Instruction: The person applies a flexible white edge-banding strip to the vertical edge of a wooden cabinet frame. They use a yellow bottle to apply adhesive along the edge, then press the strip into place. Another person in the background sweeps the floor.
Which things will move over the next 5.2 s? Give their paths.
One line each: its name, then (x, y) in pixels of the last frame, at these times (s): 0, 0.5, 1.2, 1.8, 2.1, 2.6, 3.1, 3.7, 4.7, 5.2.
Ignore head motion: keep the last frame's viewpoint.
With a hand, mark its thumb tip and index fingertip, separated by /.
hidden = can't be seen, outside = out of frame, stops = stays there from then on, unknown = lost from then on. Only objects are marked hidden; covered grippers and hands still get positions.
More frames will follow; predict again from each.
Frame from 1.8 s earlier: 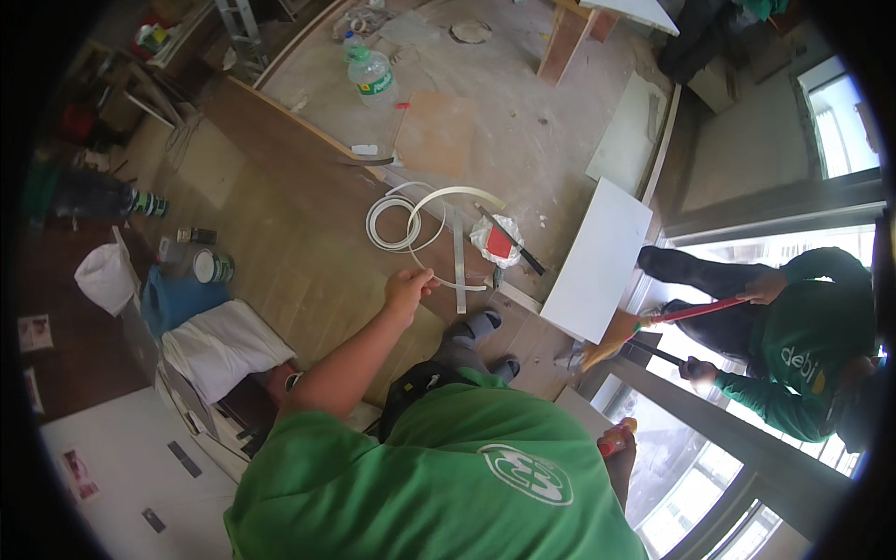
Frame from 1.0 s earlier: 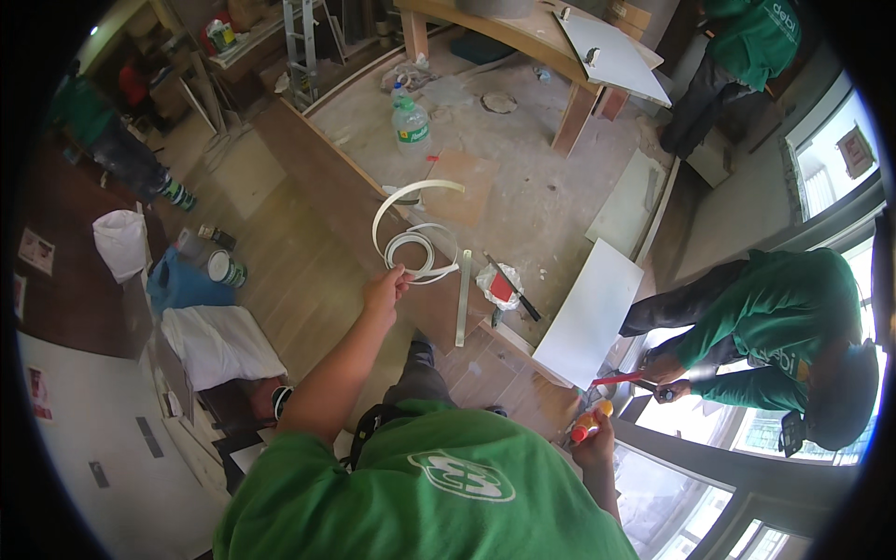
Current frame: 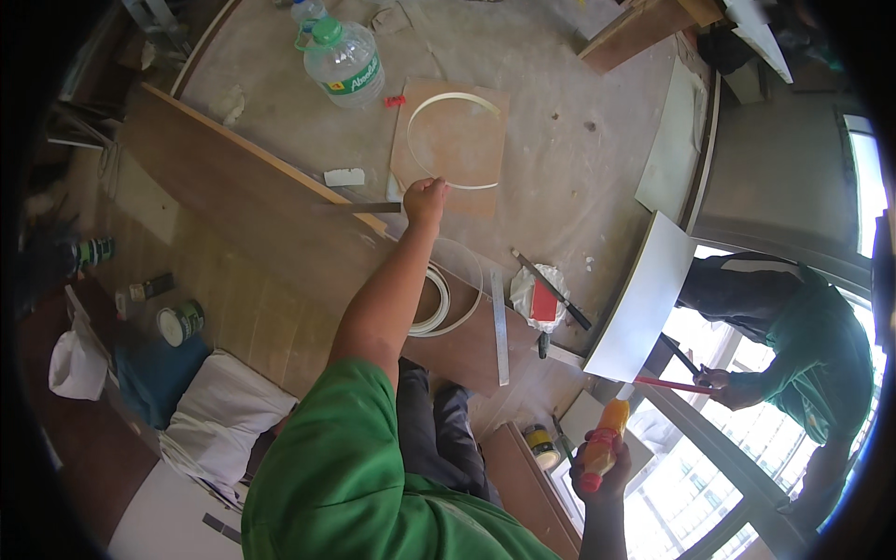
curved cream-white edge-banding strip: (409, 126) (406, 134) (427, 141) stops
flexible white edge-banding strip: (469, 255) (469, 255) (469, 255) (469, 255) (464, 251) (480, 269) (508, 288) (682, 461) (541, 411) (549, 379)
yellow adhesive bottle with red cap: (603, 444) (596, 438) (603, 433) (585, 443) (602, 431) (621, 454) (620, 518) (628, 544) outside outside
left hand: (440, 178)/(445, 183) (441, 187)/(433, 194) (417, 248)/(418, 256) (458, 339)/(456, 334) (454, 323)/(451, 321) (439, 322)/(439, 317) (449, 388)/(423, 377) outside/(576, 554) (534, 436)/(508, 437) (519, 422)/(514, 415)
right hand: (623, 436)/(594, 436) (618, 431)/(586, 431) (627, 420)/(590, 419) (612, 431)/(571, 432) (625, 421)/(588, 419) (634, 443)/(606, 445) (634, 503)/(613, 508) (643, 533)/(631, 532) (600, 555)/(594, 550) outside

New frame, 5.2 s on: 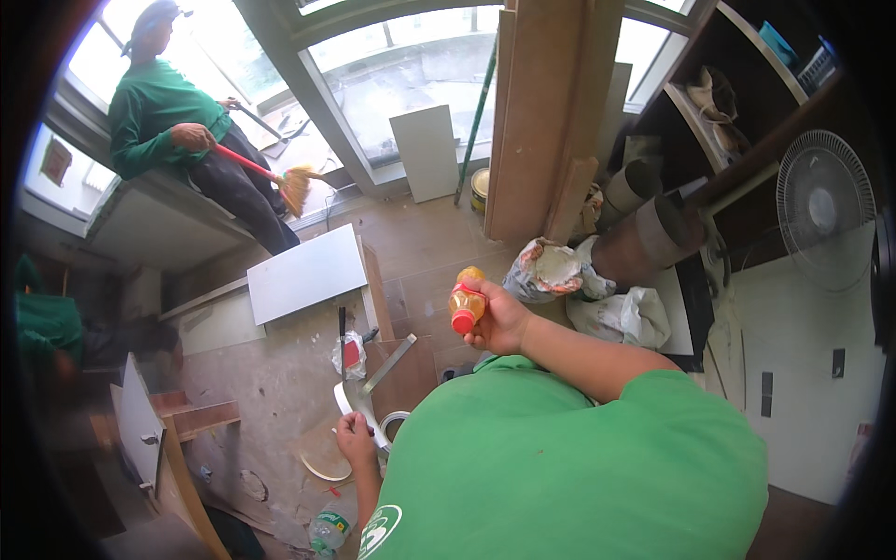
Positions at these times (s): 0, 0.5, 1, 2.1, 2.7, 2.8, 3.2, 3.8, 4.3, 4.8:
flexible white edge-banding strip: (342, 391) (367, 355) (346, 367) (351, 307) (365, 241) (370, 215) (357, 205) (439, 122) (478, 136) (480, 138)
yellow adhesive bottle with red cap: (468, 300) (578, 239) (611, 117) (598, 119) (591, 135) stops
left hand: (357, 412)/(359, 414) (359, 382)/(366, 394) (365, 367)/(365, 373) (374, 310)/(369, 312) (400, 257)/(393, 261) (401, 239)/(394, 244) (387, 223)/(385, 229) (451, 157)/(450, 172) (461, 174)/(457, 179) (453, 173)/(452, 193)
right hand: (467, 276)/(455, 300) (564, 222)/(555, 242) (602, 141)/(589, 149) (598, 151)/(582, 157) (556, 210)/(561, 214) (531, 209)/(541, 213) (451, 186)/(463, 188) (442, 122)/(428, 140) (472, 102)/(469, 114) (469, 114)/(468, 125)

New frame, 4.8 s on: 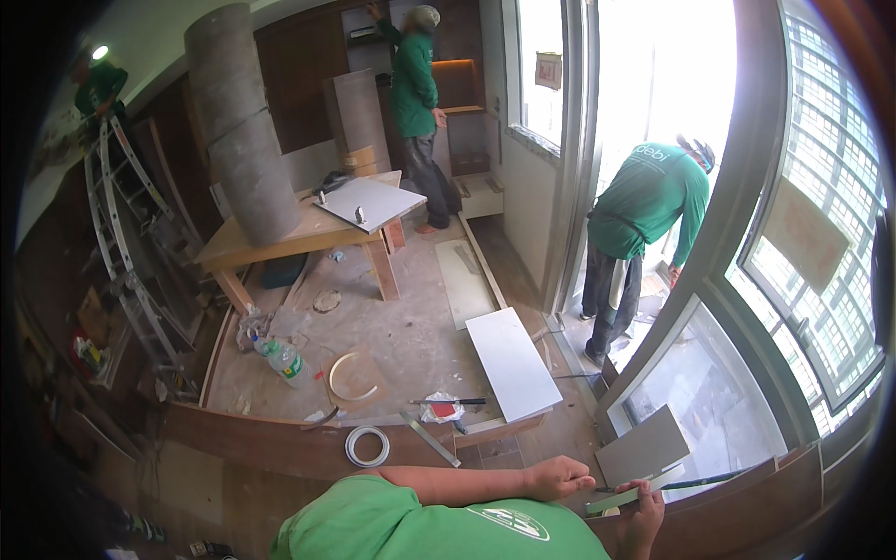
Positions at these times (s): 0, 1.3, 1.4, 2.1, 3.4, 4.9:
flexible white edge-banding strip: (622, 498) (655, 452) (653, 453) (618, 398) (570, 412) (601, 459)
left hand: (589, 484)/(573, 486) (588, 461)/(582, 470) (591, 460)/(584, 470) (632, 449)/(639, 445) (539, 310)/(541, 339) (467, 490)/(462, 489)
right hand: (649, 482)/(639, 484) (628, 482)/(621, 488) (628, 481)/(620, 488) (611, 476)/(608, 484) (600, 506)/(596, 522) (598, 506)/(595, 519)

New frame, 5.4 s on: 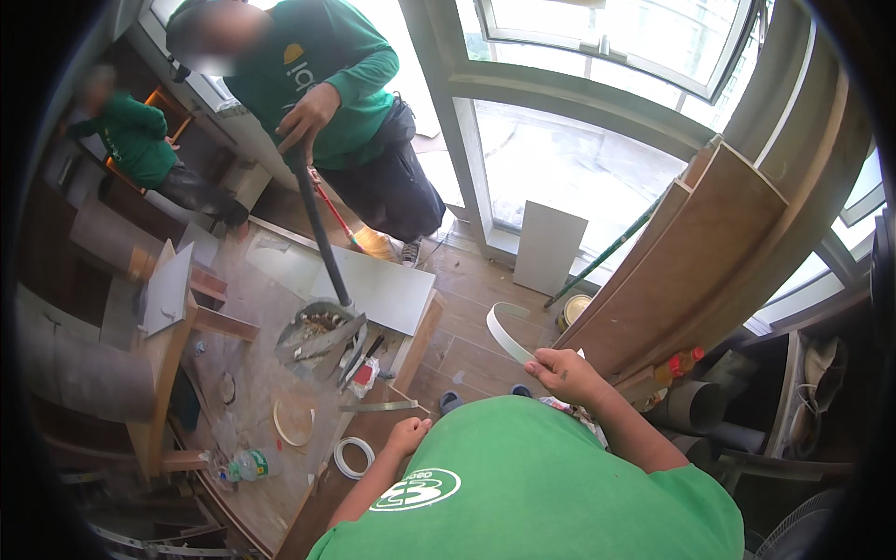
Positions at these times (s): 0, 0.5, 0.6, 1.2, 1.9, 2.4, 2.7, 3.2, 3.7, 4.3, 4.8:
flexible white edge-banding strip: (497, 326) (563, 258) (563, 252) (588, 204) (592, 305) (589, 366) (559, 367) (547, 361) (486, 360) (512, 350) (521, 302)
left hand: (428, 424)/(422, 433) (402, 462)/(399, 474) (402, 468)/(401, 480) (413, 510)/(415, 518) (411, 522)/(414, 528) (398, 495)/(402, 502) (398, 496)/(402, 502) (398, 487)/(402, 493) (421, 481)/(423, 487) (459, 469)/(458, 476) (408, 456)/(408, 466)
right hand: (529, 367)/(542, 374) (563, 280)/(564, 284) (571, 260)/(572, 264) (590, 198)/(589, 199) (563, 333)/(560, 338) (552, 403)/(558, 402) (560, 417)/(561, 412) (538, 389)/(547, 392) (497, 395)/(502, 393) (528, 385)/(537, 380) (535, 331)/(540, 325)

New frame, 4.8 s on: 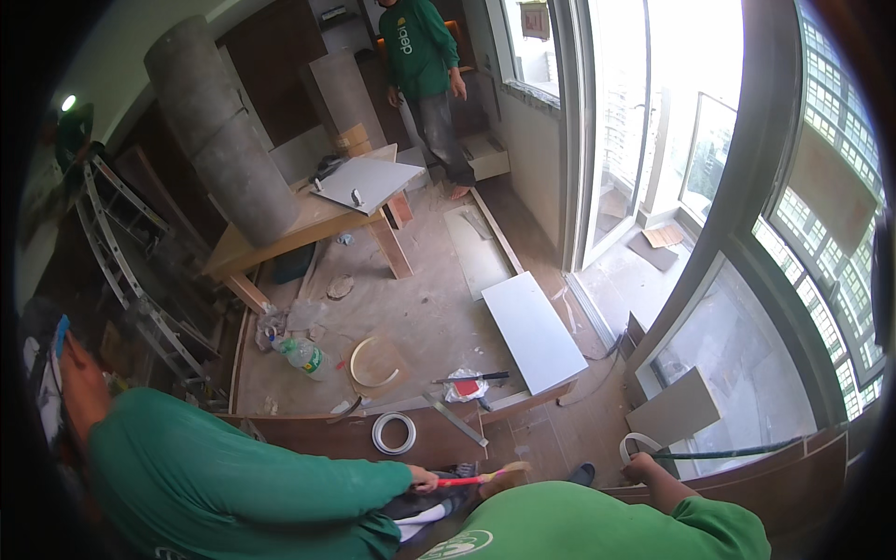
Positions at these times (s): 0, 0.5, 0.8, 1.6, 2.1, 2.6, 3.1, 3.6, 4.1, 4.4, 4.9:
flexible white edge-banding strip: (627, 440) (638, 385) (662, 388) hidden hidden (670, 445) (657, 430) (673, 360) (670, 347) (674, 346) (707, 333)
left hand: (439, 476)/(429, 482) (465, 477)/(456, 486) (485, 450)/(473, 453) (558, 382)/(547, 391) (546, 355)/(540, 363) (640, 296)/(651, 280) (602, 387)/(603, 387) (653, 370)/(655, 373) (658, 358)/(659, 362) (656, 360)/(654, 360) (666, 342)/(660, 342)
right hand: (618, 469)/(623, 466) (628, 426)/(634, 430) (647, 429)/(650, 436) (665, 466)/(663, 476) (659, 477)/(658, 484) (671, 458)/(669, 465) (649, 446)/(645, 455) (665, 384)/(658, 386) (660, 369)/(655, 373) (658, 369)/(652, 374) (683, 355)/(676, 352)

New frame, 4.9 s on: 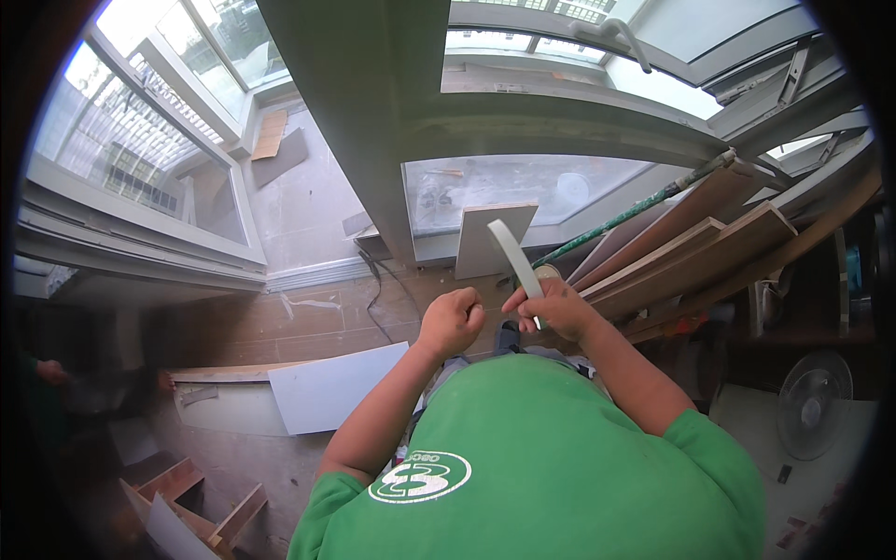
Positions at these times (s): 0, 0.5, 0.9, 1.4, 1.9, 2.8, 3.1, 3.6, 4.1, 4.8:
flexible white edge-banding strip: (508, 245) (517, 243) (522, 327) (545, 337) (600, 253) (707, 235) (753, 163) (661, 101) (440, 305) (738, 329)
yellow adhesive bottle with red cap: (685, 326) (685, 326) (685, 326) (685, 326) (685, 326) (665, 321) (656, 316) (722, 331) (770, 322) (807, 327)
left hand: (479, 309)/(472, 313) (475, 353)/(481, 360) (507, 342)/(504, 323) (493, 337)/(479, 328) (618, 335)/(613, 331) (703, 249)/(701, 245) (742, 176)/(725, 176) (666, 120)/(630, 127) (442, 301)/(451, 304) (768, 271)/(767, 261)
right hand: (524, 313)/(510, 314) (527, 305)/(525, 305) (532, 344)/(537, 326) (595, 360)/(601, 357) (642, 332)/(639, 329) (686, 326)/(661, 321) (676, 318)/(659, 313) (733, 338)/(729, 325) (777, 328)/(776, 313) (811, 337)/(808, 313)

